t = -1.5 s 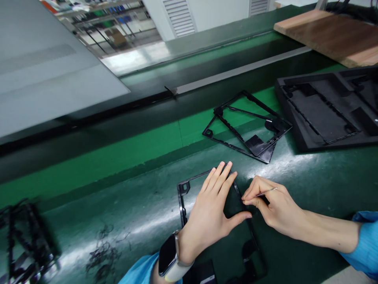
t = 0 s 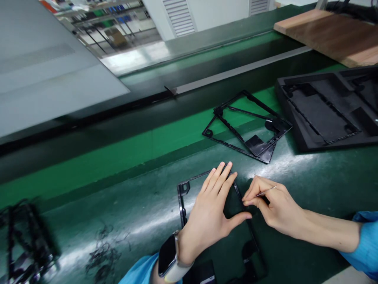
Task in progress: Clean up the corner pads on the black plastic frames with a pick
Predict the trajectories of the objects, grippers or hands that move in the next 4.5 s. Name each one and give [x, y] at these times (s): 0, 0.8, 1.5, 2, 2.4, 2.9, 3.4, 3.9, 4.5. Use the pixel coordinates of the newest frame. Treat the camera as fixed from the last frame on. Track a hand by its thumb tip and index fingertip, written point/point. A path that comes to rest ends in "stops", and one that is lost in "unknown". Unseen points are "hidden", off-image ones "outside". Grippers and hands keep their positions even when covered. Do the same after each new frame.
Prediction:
black rectangular plastic frame: [219, 232] [219, 232] [219, 233] [218, 232] [219, 233] [225, 248] [206, 241] [213, 239] [219, 195]
thin metal pick with pink end: [260, 194] [260, 192] [260, 191] [259, 191] [259, 189] [245, 189] [243, 200] [246, 203] [247, 184]
left hand: [250, 213]/[240, 175] [250, 214]/[240, 175] [250, 213]/[240, 176] [250, 214]/[240, 176] [251, 215]/[239, 176] [229, 190]/[235, 187] [220, 195]/[227, 190] [222, 200]/[231, 196] [230, 204]/[231, 213]
right hand: [251, 194]/[251, 206] [250, 195]/[250, 205] [249, 196]/[251, 205] [250, 196]/[250, 205] [248, 197]/[250, 203] [255, 185]/[244, 195] [238, 201]/[237, 210] [238, 204]/[245, 220] [246, 191]/[251, 204]

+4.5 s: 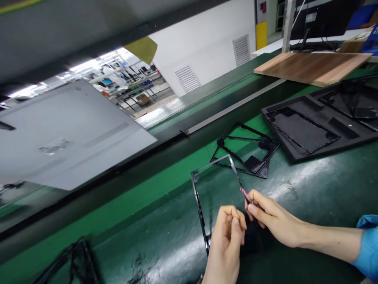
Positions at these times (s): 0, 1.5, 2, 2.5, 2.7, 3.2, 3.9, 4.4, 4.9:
black rectangular plastic frame: [226, 210] [231, 211] [235, 228] [233, 225] [233, 223] [231, 222] [230, 221] stops
thin metal pick with pink end: [247, 197] [257, 194] [254, 200] stops
left hand: [235, 215]/[239, 226] [251, 236]/[258, 226] [251, 246]/[259, 234] [249, 246]/[258, 231] [247, 244]/[258, 228] [247, 246]/[258, 229] [250, 233]/[258, 231] [253, 237]/[259, 231] [255, 231]/[256, 227]
right hand: [246, 203]/[254, 216] [247, 201]/[252, 208] [245, 212]/[254, 216] [246, 208]/[252, 216] [246, 207]/[252, 213] stops

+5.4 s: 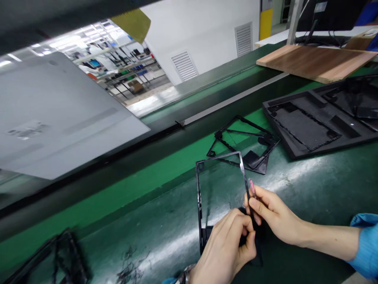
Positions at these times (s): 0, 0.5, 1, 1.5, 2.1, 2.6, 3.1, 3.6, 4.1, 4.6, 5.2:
black rectangular plastic frame: [226, 207] [226, 202] [223, 210] [228, 205] [230, 208] [227, 212] [230, 204] [228, 202] [231, 199] [232, 195] [233, 195]
thin metal pick with pink end: [254, 191] [254, 189] [253, 191] [255, 189] [256, 190] [256, 192] [258, 187] [257, 189] [259, 183] [260, 180] [257, 178]
left hand: [245, 227]/[250, 238] [245, 219]/[251, 215] [247, 234]/[258, 226] [262, 238]/[255, 219] [257, 233]/[253, 221] [247, 224]/[255, 229] [248, 233]/[249, 243] [249, 223]/[255, 224] [243, 229]/[249, 237] [244, 222]/[248, 233] [268, 247]/[259, 222]
right hand: [246, 197]/[248, 209] [248, 194]/[247, 206] [247, 196]/[247, 210] [249, 194]/[249, 206] [247, 197]/[253, 207] [247, 202]/[254, 210] [249, 192]/[250, 203] [248, 194]/[249, 205] [253, 185]/[251, 198] [254, 183]/[252, 195] [251, 179]/[250, 192]

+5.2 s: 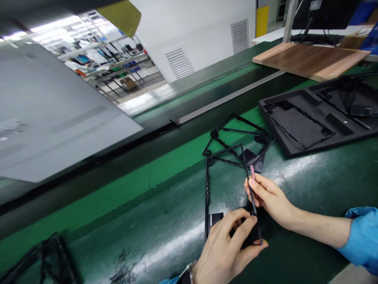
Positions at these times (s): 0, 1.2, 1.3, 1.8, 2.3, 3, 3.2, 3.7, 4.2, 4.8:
black rectangular plastic frame: [229, 194] [223, 196] [221, 196] [221, 199] [221, 198] [221, 199] [221, 198] [221, 197] [220, 191] [225, 194]
thin metal pick with pink end: [253, 176] [250, 187] [250, 187] [249, 189] [250, 189] [250, 190] [250, 190] [251, 189] [252, 188] [252, 184]
left hand: [264, 244]/[255, 220] [257, 237]/[253, 231] [257, 235]/[250, 221] [255, 237]/[253, 224] [259, 239]/[252, 221] [255, 236]/[253, 225] [255, 237]/[254, 235] [253, 231]/[250, 221] [244, 224]/[252, 232] [255, 236]/[254, 221]
right hand: [247, 177]/[247, 190] [242, 191]/[244, 201] [242, 190]/[244, 200] [241, 194]/[244, 202] [241, 194]/[244, 203] [241, 196]/[244, 205] [242, 197]/[244, 206] [242, 194]/[245, 202] [244, 192]/[242, 200] [245, 188]/[243, 196]

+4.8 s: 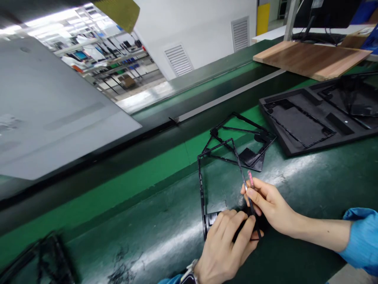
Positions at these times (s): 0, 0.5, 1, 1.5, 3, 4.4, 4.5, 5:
left hand: [255, 235]/[254, 220] [249, 240]/[254, 224] [250, 240]/[256, 227] [251, 242]/[255, 226] [260, 240]/[256, 223] [256, 233]/[255, 223] stops

